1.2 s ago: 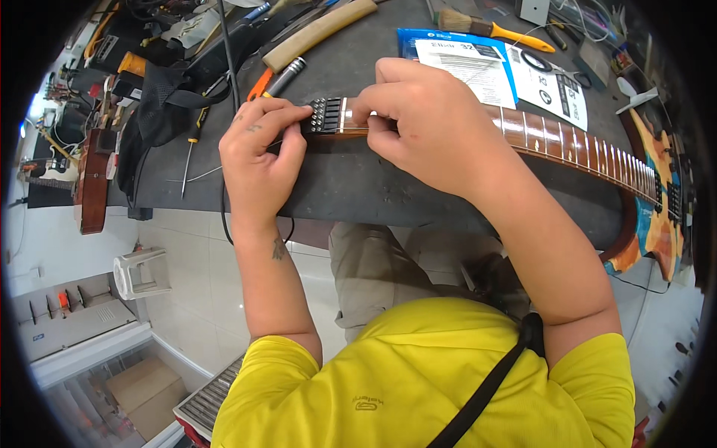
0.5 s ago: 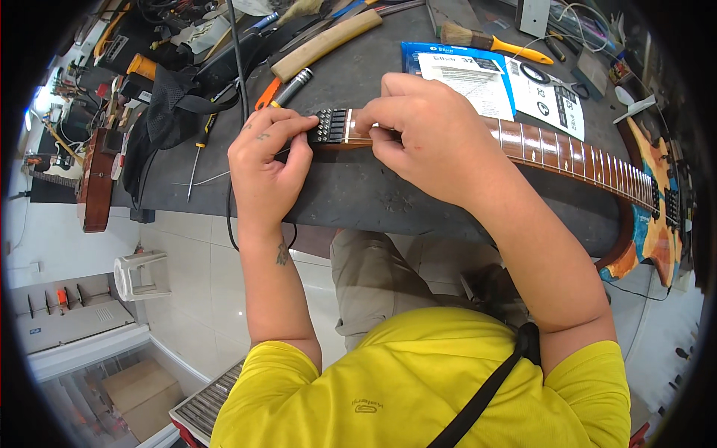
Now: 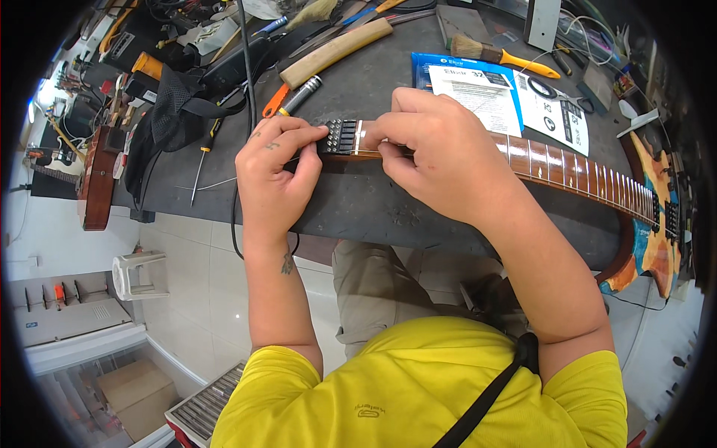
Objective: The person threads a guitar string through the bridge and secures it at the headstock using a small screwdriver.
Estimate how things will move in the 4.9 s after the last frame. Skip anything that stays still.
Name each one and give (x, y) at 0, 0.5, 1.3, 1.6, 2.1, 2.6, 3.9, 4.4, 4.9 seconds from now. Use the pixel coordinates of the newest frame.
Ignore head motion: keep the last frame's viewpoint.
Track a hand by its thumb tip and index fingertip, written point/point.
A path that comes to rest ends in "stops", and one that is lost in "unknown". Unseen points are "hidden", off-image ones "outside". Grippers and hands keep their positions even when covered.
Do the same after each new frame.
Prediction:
thin metal guitar string: (222, 183) (223, 179) (227, 166) (228, 165) (227, 167) (227, 168) (226, 166) (223, 171) (223, 174)
left hand: (307, 142)/(319, 126) (309, 149)/(319, 131) (315, 170)/(324, 142) (309, 169)/(321, 143) (314, 170)/(323, 142) (316, 166)/(323, 142) (312, 163)/(321, 142) (307, 167)/(320, 139) (308, 169)/(322, 139)
right hand: (390, 145)/(384, 145) (393, 153)/(387, 147) (409, 180)/(382, 160) (404, 178)/(377, 158) (401, 172)/(377, 155) (401, 165)/(381, 151) (381, 158)/(367, 145) (383, 161)/(388, 159) (404, 165)/(378, 144)

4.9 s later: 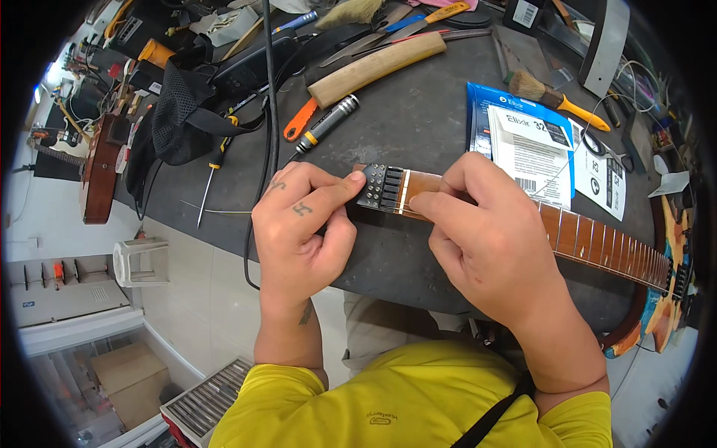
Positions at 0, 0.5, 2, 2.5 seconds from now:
left hand: (336, 208)/(355, 177) (336, 211)/(356, 178) (338, 191)/(353, 173) (339, 197)/(357, 175)
right hand: (446, 221)/(423, 199) (438, 216)/(432, 202) (432, 210)/(416, 193) (442, 212)/(420, 194)

